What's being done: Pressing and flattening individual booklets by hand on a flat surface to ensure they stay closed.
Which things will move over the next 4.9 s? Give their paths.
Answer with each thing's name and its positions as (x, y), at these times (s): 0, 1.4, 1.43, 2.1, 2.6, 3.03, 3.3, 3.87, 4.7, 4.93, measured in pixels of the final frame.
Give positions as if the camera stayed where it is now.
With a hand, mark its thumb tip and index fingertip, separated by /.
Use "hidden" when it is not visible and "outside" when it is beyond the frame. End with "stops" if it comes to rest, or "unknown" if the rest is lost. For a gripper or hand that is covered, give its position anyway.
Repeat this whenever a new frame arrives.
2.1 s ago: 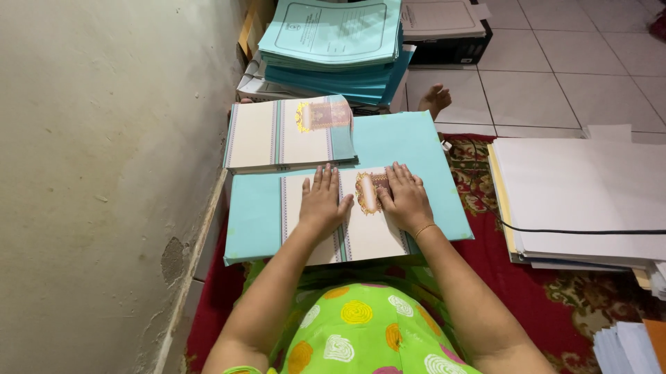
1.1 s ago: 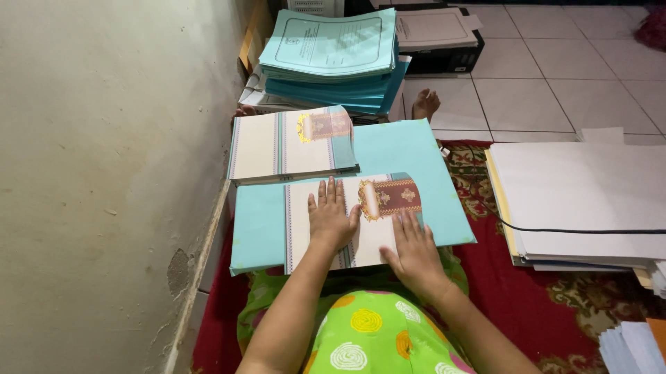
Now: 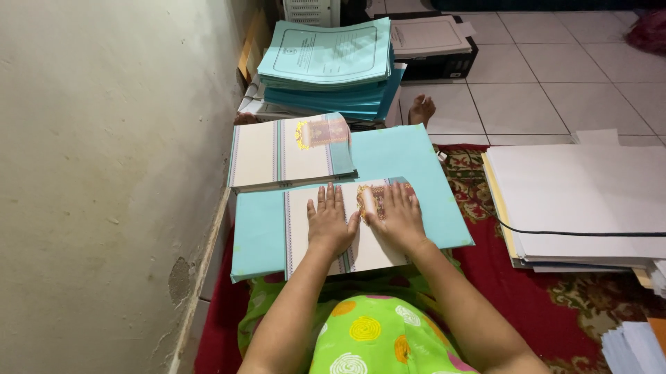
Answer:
right hand: (365, 210)/(384, 186) (373, 240)/(392, 214) (373, 242)/(392, 215) (363, 214)/(384, 190) (361, 203)/(378, 181) (371, 228)/(389, 203) (370, 228)/(387, 202) (372, 228)/(387, 204) (376, 234)/(389, 209) (371, 219)/(384, 195)

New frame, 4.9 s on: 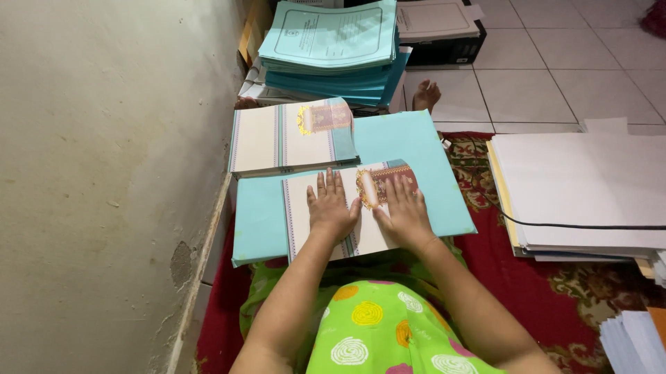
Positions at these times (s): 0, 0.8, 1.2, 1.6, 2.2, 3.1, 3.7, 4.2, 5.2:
left hand: (360, 197)/(338, 175) (346, 195)/(336, 172) (376, 229)/(362, 201) (374, 222)/(358, 197) (358, 197)/(340, 176) (387, 241)/(371, 211) (385, 237)/(369, 206) (366, 207)/(344, 184) (384, 230)/(369, 204)
right hand: (373, 205)/(387, 181) (372, 184)/(384, 164) stops

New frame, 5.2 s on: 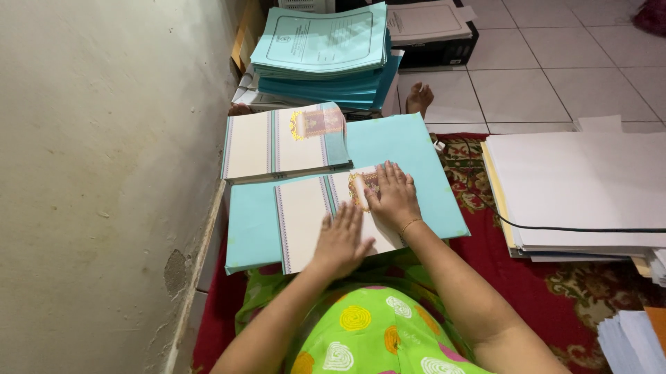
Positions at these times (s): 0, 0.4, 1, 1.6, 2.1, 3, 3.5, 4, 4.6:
cream booklet with maroon and gold ornament: (341, 216) (341, 216) (342, 217) (343, 217) (342, 217) (345, 221) (354, 208) (348, 216) (351, 213)
left hand: (376, 236)/(360, 210) (361, 220)/(339, 193) (349, 210)/(329, 187) (340, 201)/(320, 183) (346, 246)/(323, 214) (336, 274)/(312, 219) (296, 229)/(341, 205) (339, 202)/(322, 180) (349, 215)/(330, 192)
right hand: (365, 188)/(377, 167) (366, 189)/(378, 168) (365, 189)/(378, 169) (365, 188)/(377, 168) (370, 188)/(378, 173) (386, 255)/(379, 218) (346, 276)/(339, 230) (347, 244)/(346, 219) (351, 210)/(354, 188)

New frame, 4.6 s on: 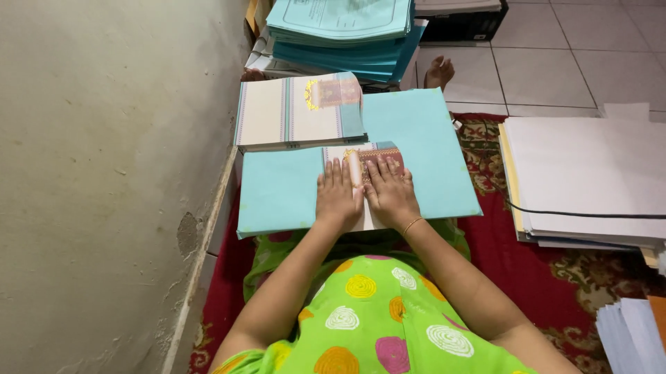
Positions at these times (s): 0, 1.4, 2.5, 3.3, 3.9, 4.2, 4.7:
left hand: (363, 188)/(345, 164) (368, 202)/(347, 175) (358, 170)/(337, 150) (357, 172)/(335, 154) (353, 167)/(331, 147) (372, 213)/(357, 185) (368, 196)/(354, 172)

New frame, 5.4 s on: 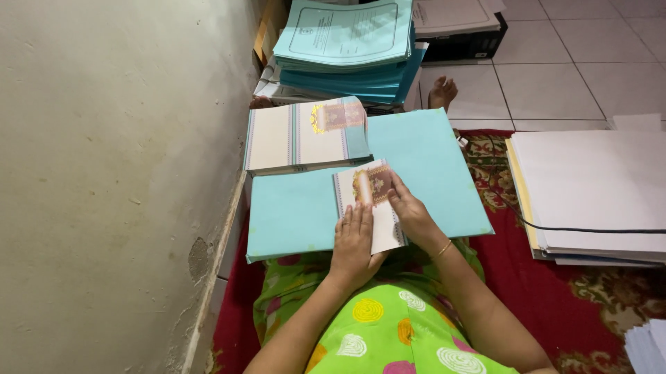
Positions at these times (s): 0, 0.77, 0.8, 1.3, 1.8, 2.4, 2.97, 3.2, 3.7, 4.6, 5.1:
left hand: (389, 250)/(368, 206) (353, 210)/(343, 182) (354, 208)/(347, 181) (375, 228)/(359, 198) (375, 211)/(352, 188) (367, 208)/(347, 182) (367, 206)/(346, 181) (380, 240)/(361, 210) (375, 222)/(354, 194) (385, 239)/(364, 209) (371, 217)/(349, 192)
right hand: (392, 191)/(391, 170) (367, 215)/(367, 191) (367, 215)/(367, 191) (380, 200)/(388, 180) (375, 202)/(378, 182) stops

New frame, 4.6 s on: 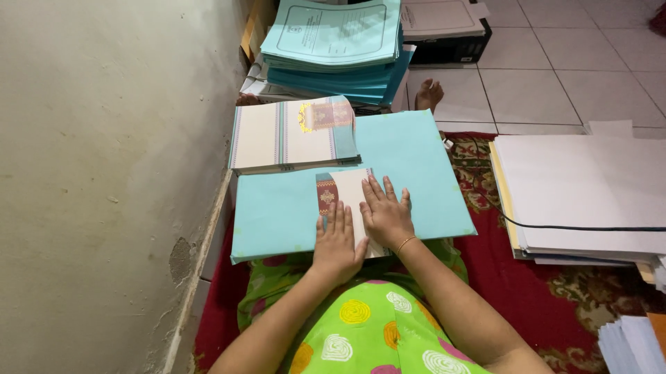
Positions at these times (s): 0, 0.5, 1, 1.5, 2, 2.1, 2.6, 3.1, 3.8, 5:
left hand: (369, 240)/(349, 210) (356, 218)/(335, 193) (349, 217)/(333, 191) stops
right hand: (361, 202)/(362, 182) (361, 203)/(362, 183) (368, 248)/(373, 220) (358, 208)/(367, 186) (353, 190)/(365, 170) (355, 195)/(367, 174) (354, 193)/(366, 172) (359, 226)/(370, 203) (354, 214)/(363, 190) (360, 231)/(370, 206)

